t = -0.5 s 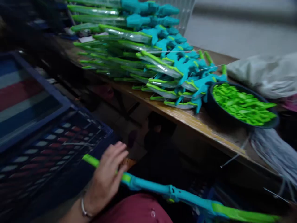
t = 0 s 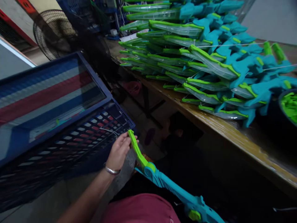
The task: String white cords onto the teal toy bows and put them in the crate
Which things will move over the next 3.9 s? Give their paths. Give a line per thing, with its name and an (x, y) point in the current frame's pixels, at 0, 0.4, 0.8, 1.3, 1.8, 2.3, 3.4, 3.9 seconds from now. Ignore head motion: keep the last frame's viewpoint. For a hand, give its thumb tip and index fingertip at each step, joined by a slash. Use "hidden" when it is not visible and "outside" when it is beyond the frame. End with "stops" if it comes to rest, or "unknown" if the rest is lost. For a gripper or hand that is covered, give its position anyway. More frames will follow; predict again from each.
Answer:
teal and green toy bow: (195, 208) (198, 215) (154, 185) (175, 222) outside (153, 184) (162, 221) (165, 214)
white cord: hidden hidden (161, 151) (150, 158) (147, 161) (149, 158) outside outside
left hand: (132, 138)/(132, 135) (132, 135)/(141, 143) (136, 145)/(151, 160) (137, 146)/(147, 160) (136, 149)/(146, 162) (144, 143)/(156, 152) (160, 152)/(161, 155) (156, 150)/(158, 156)

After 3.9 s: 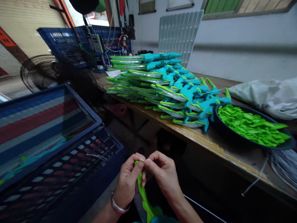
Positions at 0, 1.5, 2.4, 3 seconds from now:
teal and green toy bow: (155, 216) outside outside outside
white cord: (195, 202) (190, 199) (190, 201) (159, 186)
right hand: (145, 159)/(148, 166) (146, 163)/(144, 166) (149, 163)/(147, 164) (151, 166)/(150, 170)

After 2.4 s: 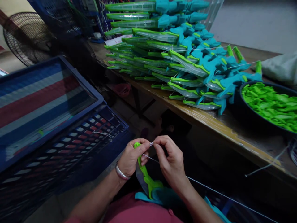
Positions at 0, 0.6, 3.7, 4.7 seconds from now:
white cord: (200, 183) (166, 166) hidden hidden

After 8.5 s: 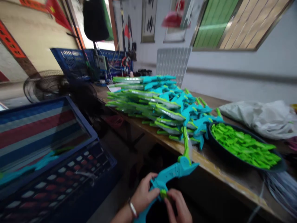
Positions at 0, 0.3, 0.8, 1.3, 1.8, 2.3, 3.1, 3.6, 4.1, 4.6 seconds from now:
teal and green toy bow: (159, 186) (156, 186) (157, 185) (158, 186) (160, 187) (159, 196) (138, 170) (120, 149) (116, 159) (143, 212)
small green plastic cap: (163, 193) (161, 192) (161, 190) (163, 191) (164, 193) (162, 202) hidden hidden hidden (138, 203)
small green plastic cap: hidden hidden hidden hidden hidden hidden hidden hidden (200, 142) outside
left hand: (160, 188)/(160, 176) (159, 187)/(159, 175) (160, 189)/(158, 176) (163, 191)/(160, 178) (164, 190)/(160, 178) (165, 201)/(158, 187) unknown
right hand: (165, 197)/(163, 192) (165, 196)/(162, 188) (164, 196)/(160, 188) (162, 194)/(164, 187) (161, 196)/(166, 190) (162, 208)/(163, 206) (232, 157)/(226, 155) unknown

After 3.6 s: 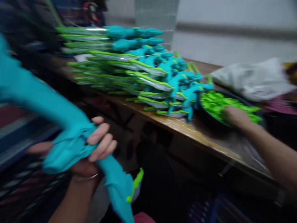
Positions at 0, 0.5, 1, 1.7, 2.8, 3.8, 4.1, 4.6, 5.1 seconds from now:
teal and green toy bow: (79, 142) (75, 155) (123, 199) (145, 206) (144, 211) (134, 194) (139, 198) (147, 212) outside
white cord: (228, 167) (228, 167) (228, 167) (228, 167) (228, 167) (228, 167) (232, 153) (196, 167) (158, 182)
small green plastic cap: hidden hidden (118, 191) hidden hidden (136, 198) (140, 203) (148, 216) outside
small green plastic cap: hidden (187, 117) outside outside (146, 222) hidden hidden hidden hidden
left hand: (19, 136)/(96, 123) (48, 137)/(94, 141) (124, 177)/(141, 187) (147, 193)/outside (147, 195)/(151, 220) (138, 199)/(139, 178) (140, 211)/(142, 195) outside/(150, 210) outside

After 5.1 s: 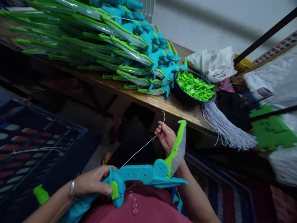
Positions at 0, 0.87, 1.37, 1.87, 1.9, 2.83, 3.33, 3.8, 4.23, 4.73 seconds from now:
teal and green toy bow: (116, 185) (103, 183) (104, 185) (105, 184) (105, 185) (130, 167) (134, 162) (123, 162) outside outside
white cord: (142, 149) (166, 138) (161, 139) (161, 140) (161, 140) hidden hidden (138, 135) (5, 218) hidden
small green plastic cap: (114, 190) (106, 188) (107, 191) (108, 190) (108, 190) (125, 173) (134, 165) hidden hidden hidden
left hand: (111, 194)/(115, 183) (105, 186)/(107, 174) (103, 189)/(104, 177) (106, 188)/(108, 180) (106, 188)/(108, 180) (127, 176)/(130, 159) (62, 151)/(56, 152) outside/(38, 154) unknown
right hand: (161, 124)/(159, 123) (177, 119)/(177, 118) (168, 122)/(167, 124) stops

